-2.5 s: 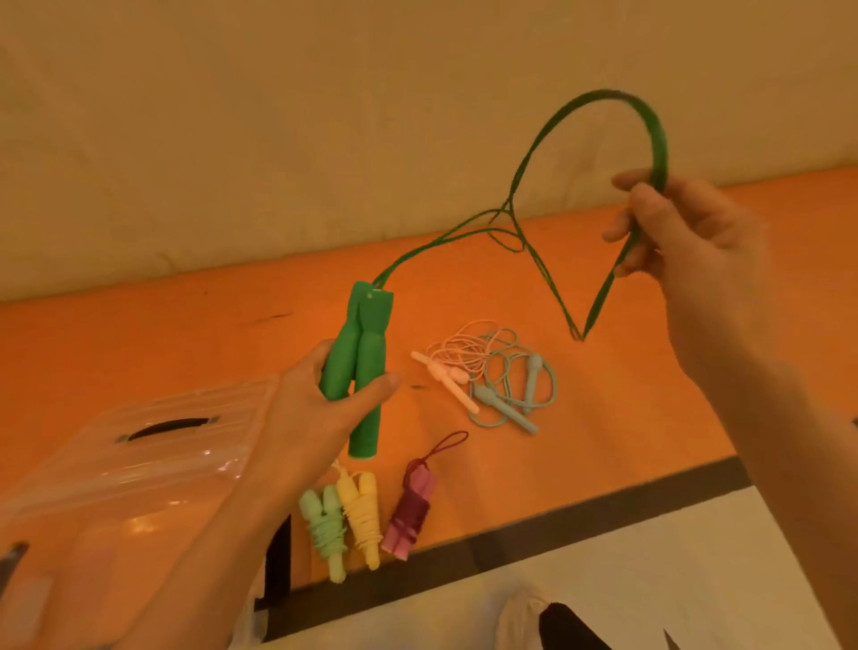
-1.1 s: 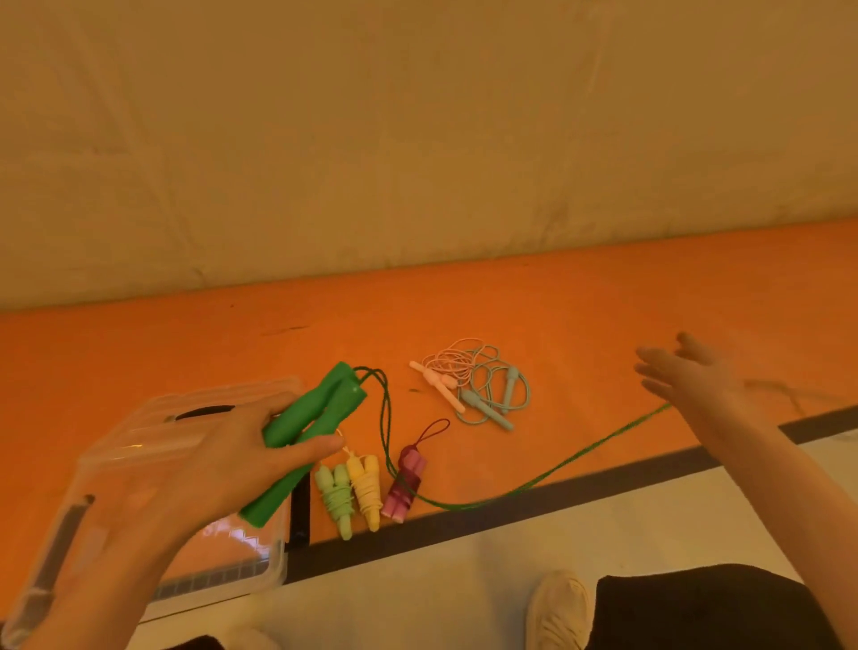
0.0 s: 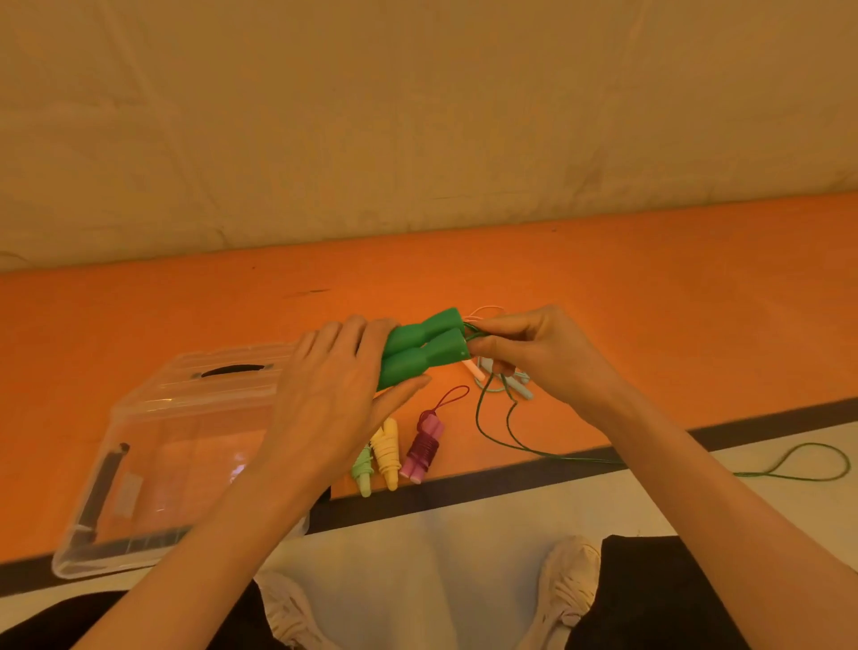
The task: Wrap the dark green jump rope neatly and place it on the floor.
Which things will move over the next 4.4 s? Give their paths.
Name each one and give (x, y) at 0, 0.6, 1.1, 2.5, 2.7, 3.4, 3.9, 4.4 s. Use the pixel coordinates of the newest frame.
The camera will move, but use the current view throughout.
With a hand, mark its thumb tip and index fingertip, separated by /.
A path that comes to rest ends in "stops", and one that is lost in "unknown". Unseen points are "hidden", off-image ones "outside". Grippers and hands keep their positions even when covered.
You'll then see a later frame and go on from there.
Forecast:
dark green jump rope: (409, 351) (401, 355) (409, 381) (411, 363) (412, 366) (405, 352) (439, 338) (442, 344)
left hand: (427, 371)/(391, 334) (413, 386)/(384, 352) (435, 396)/(402, 360) (427, 390)/(395, 380) (433, 397)/(398, 382) (424, 384)/(393, 384) (453, 370)/(461, 368) (462, 381)/(421, 374)
right hand: (472, 344)/(458, 326) (598, 335)/(585, 333) (470, 384)/(450, 334) (477, 344)/(457, 315) (480, 355)/(466, 331) (476, 321)/(468, 322) (483, 298)/(476, 298) (511, 297)/(494, 289)

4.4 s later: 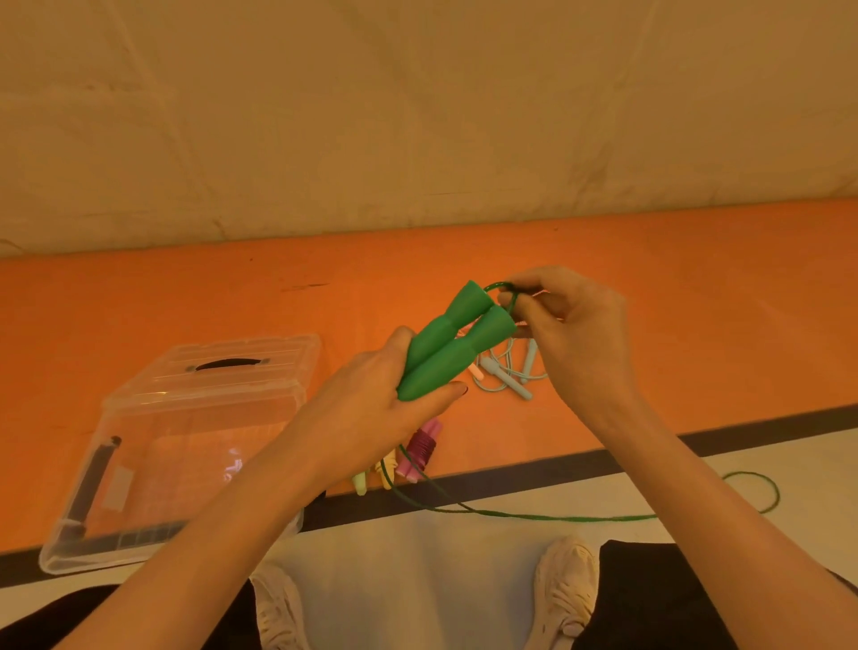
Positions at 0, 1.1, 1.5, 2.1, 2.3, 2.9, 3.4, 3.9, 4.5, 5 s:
dark green jump rope: (446, 346) (465, 347) (464, 343) (442, 310) (444, 303) (419, 325) (422, 350) (413, 365) (483, 420) (469, 431)
left hand: (467, 385)/(424, 376) (455, 391)/(439, 371) (486, 377)/(446, 345) (458, 343)/(429, 330) (460, 337)/(426, 329) (434, 347)/(409, 343) (435, 359)/(412, 355) (425, 392)/(396, 358) (472, 418)/(433, 421) (479, 446)/(461, 334)
right hand: (518, 299)/(502, 289) (473, 293)/(462, 306) (478, 288)/(470, 302) (424, 419)/(414, 348) (390, 460)/(371, 418) (433, 389)/(434, 386) (446, 363)/(444, 371) (487, 372)/(494, 377) (444, 297)/(449, 312) (448, 306)/(456, 320)

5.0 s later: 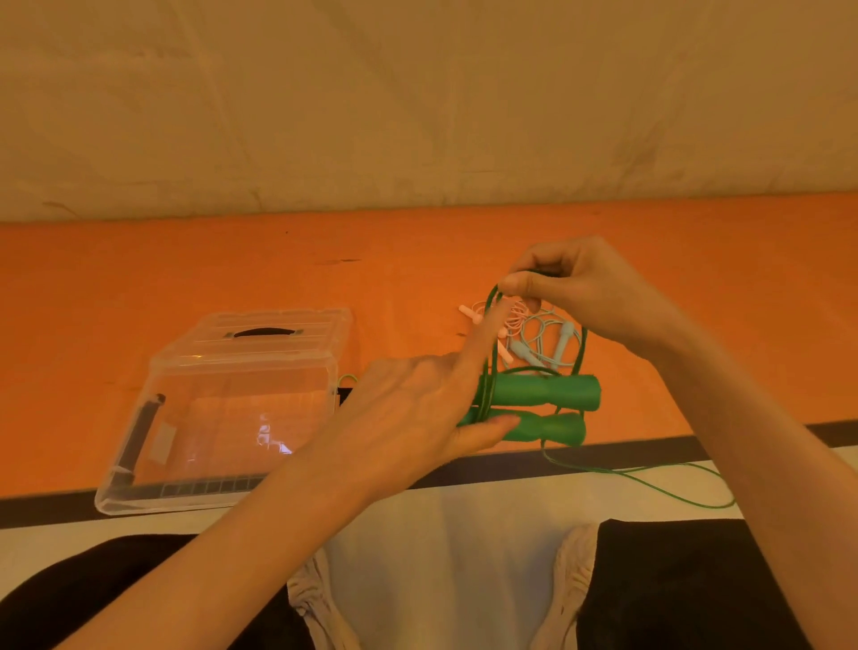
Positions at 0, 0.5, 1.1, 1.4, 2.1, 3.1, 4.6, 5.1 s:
dark green jump rope: (513, 407) (504, 425) (521, 453) (470, 407) (505, 454) (403, 278) (413, 323) (427, 334)
left hand: (528, 422)/(512, 308) (503, 458)/(484, 395) (509, 497)/(494, 431) (468, 456)/(454, 399) (493, 501)/(481, 431) (420, 314)/(398, 289) (436, 353)/(403, 314) unknown
right hand: (497, 279)/(504, 295) (514, 299)/(504, 288) (505, 282)/(507, 289) (516, 291)/(506, 286) (522, 287)/(517, 286) (500, 366)/(502, 369) (466, 451)/(472, 457) unknown

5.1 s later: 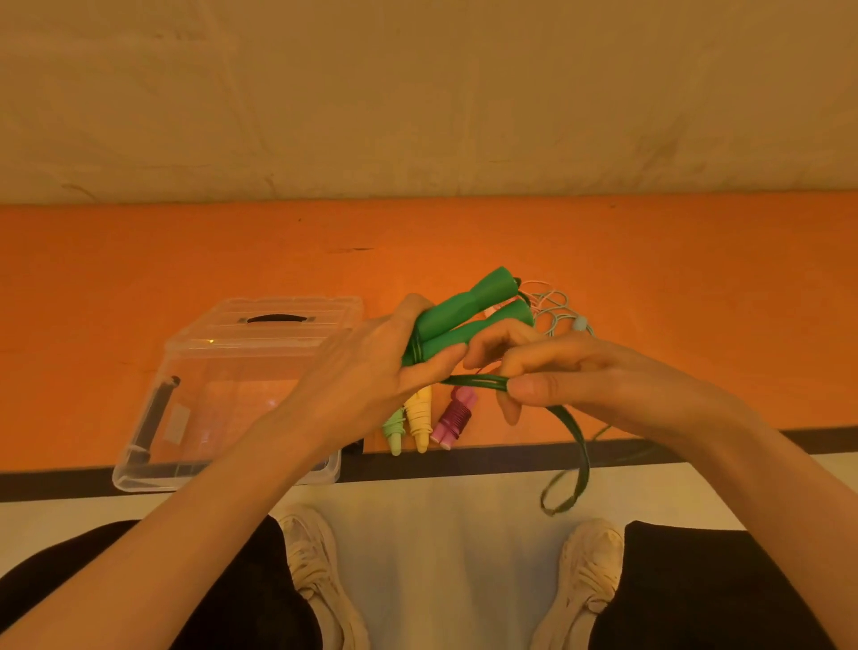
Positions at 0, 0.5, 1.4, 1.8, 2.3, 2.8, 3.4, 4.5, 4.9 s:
dark green jump rope: (445, 322) (459, 334) (443, 352) (498, 414) (514, 420) (518, 408) (532, 417) (449, 285) (435, 289)

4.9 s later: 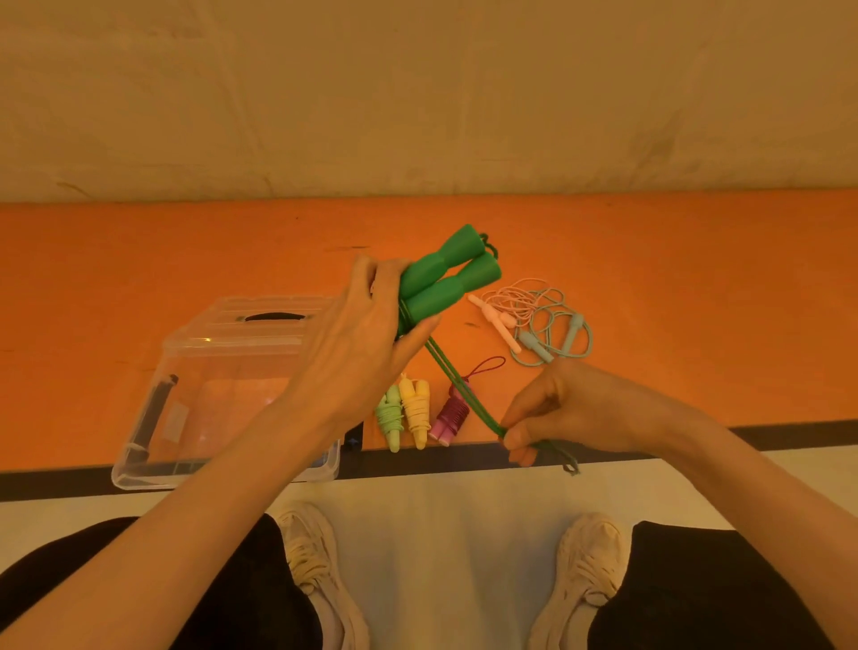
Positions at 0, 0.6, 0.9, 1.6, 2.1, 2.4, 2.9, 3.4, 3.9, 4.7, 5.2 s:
dark green jump rope: (434, 285) (449, 331) (450, 335) (430, 315) (466, 355) (486, 383) (503, 407) (500, 397) (483, 380) (428, 296) (433, 309)
left hand: (443, 314)/(414, 265) (467, 365)/(423, 312) (465, 391)/(422, 323) (429, 352)/(401, 313) (468, 373)/(436, 337) (482, 403)/(462, 335) (480, 397)/(488, 354) (486, 429)/(498, 351) (465, 416)/(477, 334) (439, 334)/(417, 263) (448, 357)/(422, 284)
right hand: (502, 441)/(501, 447) (537, 416)/(521, 434) (536, 410)/(522, 425) (603, 386)/(571, 391) (577, 247)/(577, 243) (528, 240)/(529, 249) (511, 262)/(509, 268) (511, 271)/(512, 280) (572, 278)/(561, 269) (514, 421)/(523, 418) (530, 405)/(528, 412)

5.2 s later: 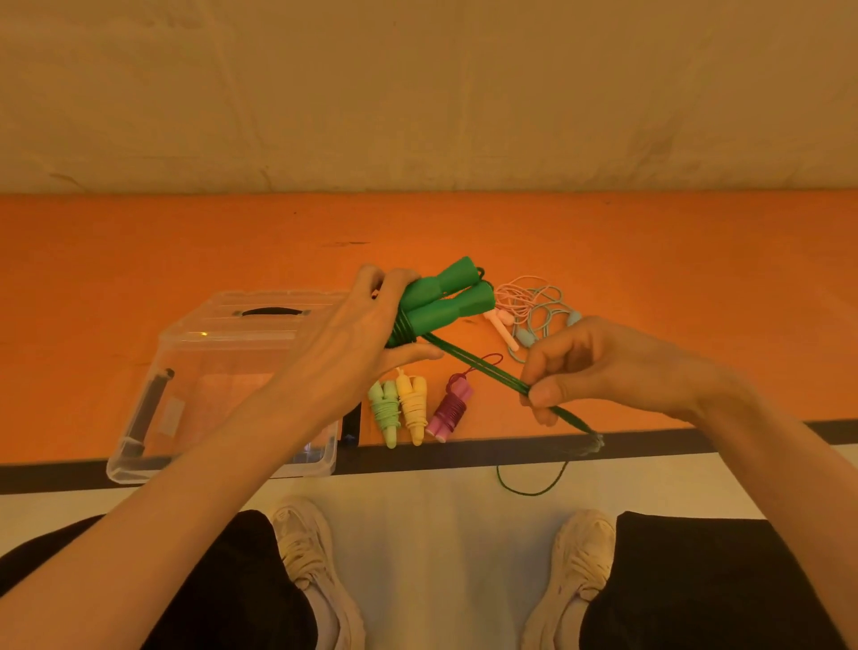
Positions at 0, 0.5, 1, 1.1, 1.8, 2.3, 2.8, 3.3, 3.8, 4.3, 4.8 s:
dark green jump rope: (432, 304) (439, 306) (433, 320) (443, 328) (470, 356) (492, 393) (502, 394) (504, 396) (488, 347) (466, 299) (463, 304)
left hand: (446, 352)/(421, 279) (432, 347)/(417, 288) (430, 352)/(412, 295) (454, 353)/(420, 316) (472, 385)/(453, 338) (486, 426)/(509, 322) (500, 425)/(510, 353) (500, 425)/(487, 363) (480, 384)/(479, 315) (466, 332)/(450, 277) (465, 340)/(444, 287)
right hand: (528, 401)/(526, 408) (504, 383)/(492, 400) (638, 310)/(619, 326) (643, 276)/(622, 288) (581, 217)/(578, 223) (525, 240)/(524, 247) (508, 249)/(508, 252) (506, 267)/(504, 273) (510, 268)/(512, 273) (524, 333)/(523, 330) (517, 409)/(523, 408)

